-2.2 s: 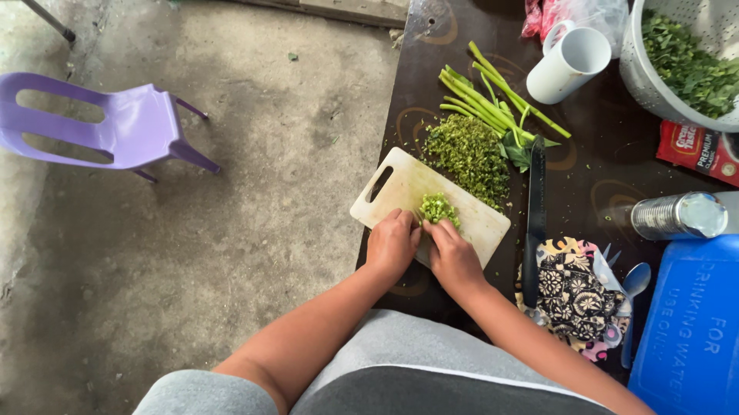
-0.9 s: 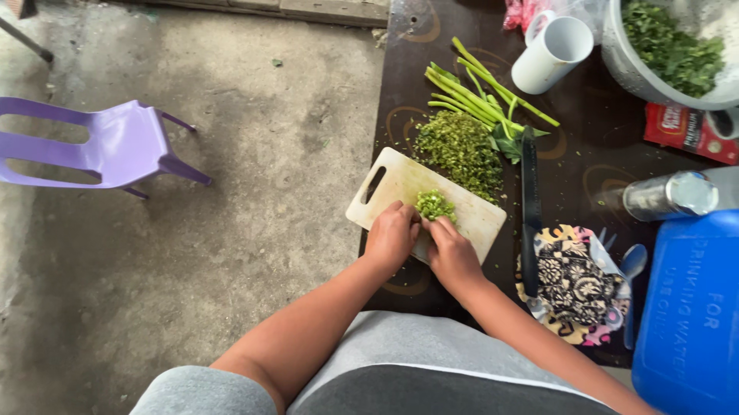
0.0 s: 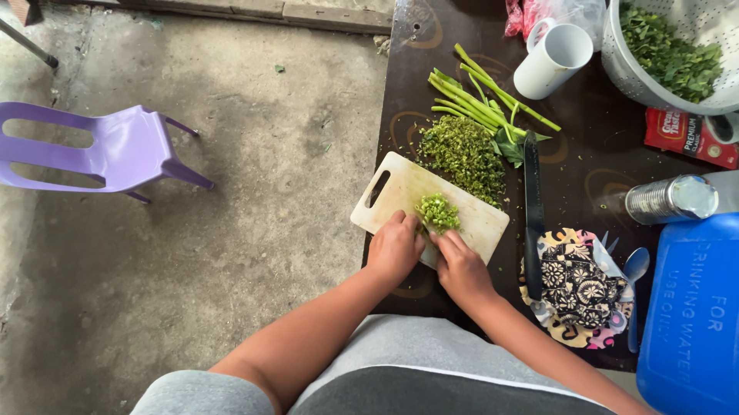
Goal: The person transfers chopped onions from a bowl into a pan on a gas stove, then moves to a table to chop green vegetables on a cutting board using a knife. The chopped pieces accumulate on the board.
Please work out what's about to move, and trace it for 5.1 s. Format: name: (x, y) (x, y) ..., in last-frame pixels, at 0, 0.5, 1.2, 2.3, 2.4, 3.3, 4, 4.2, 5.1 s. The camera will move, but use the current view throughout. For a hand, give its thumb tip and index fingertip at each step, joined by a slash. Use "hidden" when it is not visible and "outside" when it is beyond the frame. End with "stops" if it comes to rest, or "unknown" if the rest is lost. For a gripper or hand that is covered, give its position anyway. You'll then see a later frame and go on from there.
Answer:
right hand: (441, 254)/(431, 235) (434, 245)/(425, 227) (433, 247)/(424, 229) (441, 256)/(432, 238) (438, 252)/(428, 236) (432, 242)/(423, 224) (429, 241)/(420, 225) (436, 247)/(427, 229) (438, 253)/(428, 238)

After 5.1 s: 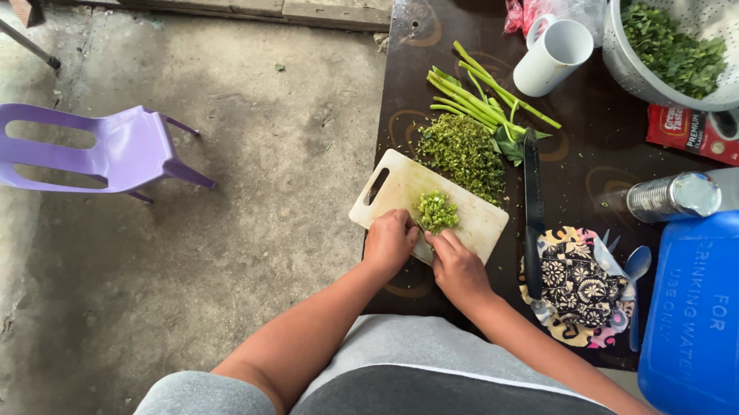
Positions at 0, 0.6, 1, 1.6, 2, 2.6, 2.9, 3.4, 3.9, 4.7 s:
right hand: (438, 252)/(427, 236) (434, 242)/(424, 225) (440, 242)/(433, 225) (440, 249)/(430, 229) (435, 245)/(425, 228) (439, 249)/(429, 232) (431, 239)/(422, 223) (437, 250)/(427, 232) (440, 252)/(430, 235) (442, 252)/(432, 235)

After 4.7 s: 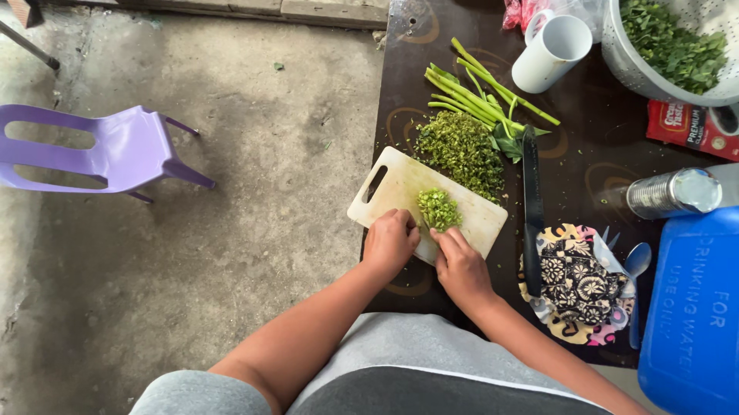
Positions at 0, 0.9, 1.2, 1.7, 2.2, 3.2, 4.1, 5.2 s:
small knife with white handle: (438, 242) (436, 242) (436, 242) (435, 241) (438, 246) (443, 251) (444, 255) (527, 258)
left hand: (416, 230)/(410, 227) (417, 233)/(413, 226) (418, 229)/(414, 224) (418, 221)/(411, 224) (417, 222)/(411, 221) (417, 225)/(412, 223) (420, 229)/(412, 227) (482, 265)/(485, 232)
right hand: (442, 250)/(432, 233) (441, 250)/(431, 232) (431, 244)/(424, 227) (439, 251)/(430, 234) (440, 253)/(431, 237) (447, 256)/(437, 241) (439, 247)/(431, 233) (514, 242)/(518, 221)

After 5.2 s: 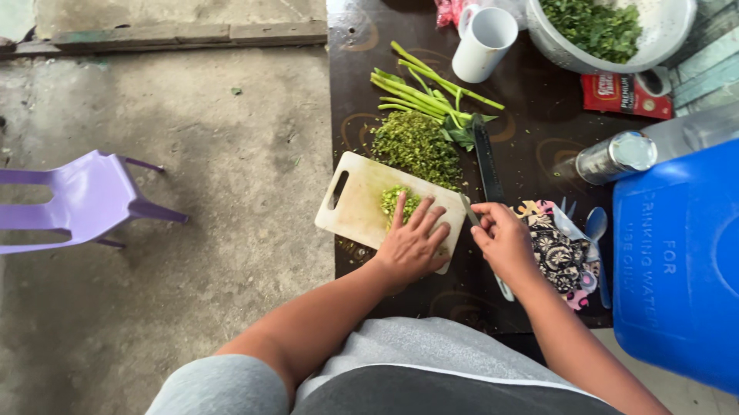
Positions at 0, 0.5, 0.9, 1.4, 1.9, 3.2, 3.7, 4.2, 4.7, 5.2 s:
small knife with white handle: (485, 244) (475, 242) (475, 227) (463, 192) stops
large black knife: (492, 190) (492, 190) (492, 190) (483, 191) (485, 192) (431, 229) (409, 210) (397, 200) (396, 207) (412, 203)
small heap of chopped green stems: (398, 204) (398, 204) (398, 204) (398, 204) (398, 204) (398, 204) (392, 215) (392, 224) stops
left hand: (447, 258)/(445, 226) (437, 235)/(442, 209) (432, 216)/(434, 206) (453, 216)/(464, 200) (457, 174)/(463, 170) (358, 216)/(355, 195) (390, 205)/(385, 189) (392, 214)/(390, 206) (389, 215)/(386, 208) (389, 219)/(385, 208)
right hand: (473, 231)/(473, 211) (465, 228)/(468, 211) (469, 213)/(476, 199) (479, 230)/(494, 206) (485, 224)/(498, 215) (442, 249)/(444, 237) (426, 237)/(433, 229) (413, 228)/(418, 220) (412, 239)/(418, 228) (422, 233)/(427, 219)

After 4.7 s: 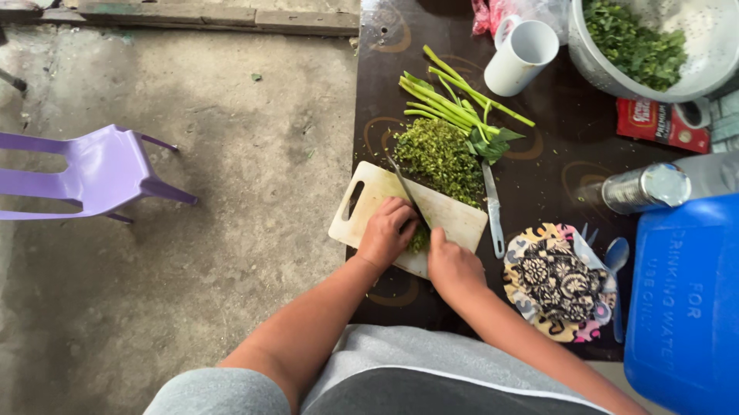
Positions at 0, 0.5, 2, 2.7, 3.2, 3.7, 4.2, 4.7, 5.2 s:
large black knife: (420, 213) (438, 213) (438, 213) (415, 228) (412, 214) (409, 210) (420, 218) (412, 205) (421, 223)
left hand: (414, 222)/(413, 215) (415, 227)/(412, 215) (410, 220)/(408, 205) (397, 222)/(396, 213) (399, 217)/(396, 211) (401, 213)/(400, 209) (405, 211)/(402, 203) (406, 210)/(406, 204) (408, 234)/(407, 213)
right hand: (434, 248)/(441, 237) (446, 244)/(453, 230) (452, 249)/(456, 234) (438, 268)/(439, 253) (434, 251)/(435, 235) (429, 244)/(430, 225) (443, 254)/(447, 239) (434, 237)/(433, 225) (438, 252)/(445, 242)

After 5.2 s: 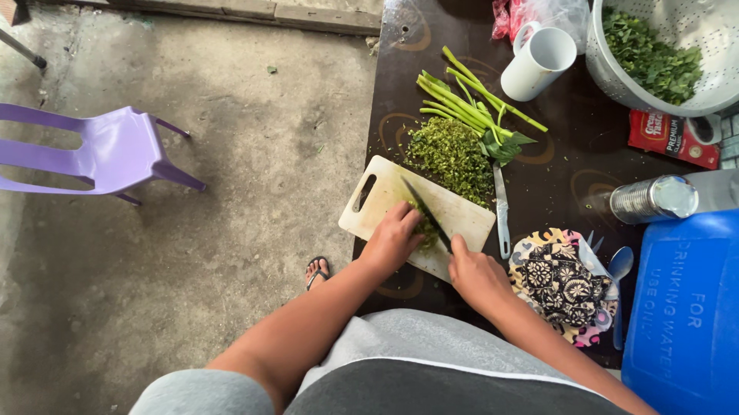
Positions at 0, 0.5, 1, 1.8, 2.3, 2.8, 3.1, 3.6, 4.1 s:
large black knife: (436, 227) (436, 236) (430, 225) (443, 221) (435, 223) (445, 211) (438, 220) (423, 201) (425, 213)
left hand: (423, 238)/(423, 217) (419, 233)/(421, 220) (416, 231)/(413, 226) (409, 201)/(403, 191) (415, 208)/(413, 197) (417, 204)/(412, 191) (419, 208)/(414, 199) (418, 207)/(416, 199) (415, 214)/(413, 209)
right hand: (451, 258)/(459, 248) (454, 270)/(460, 260) (447, 260)/(452, 243) (456, 255)/(465, 248) (450, 264)/(456, 243) (457, 246)/(465, 235) (456, 256)/(460, 243) (439, 235)/(443, 216) (438, 251)/(445, 233)

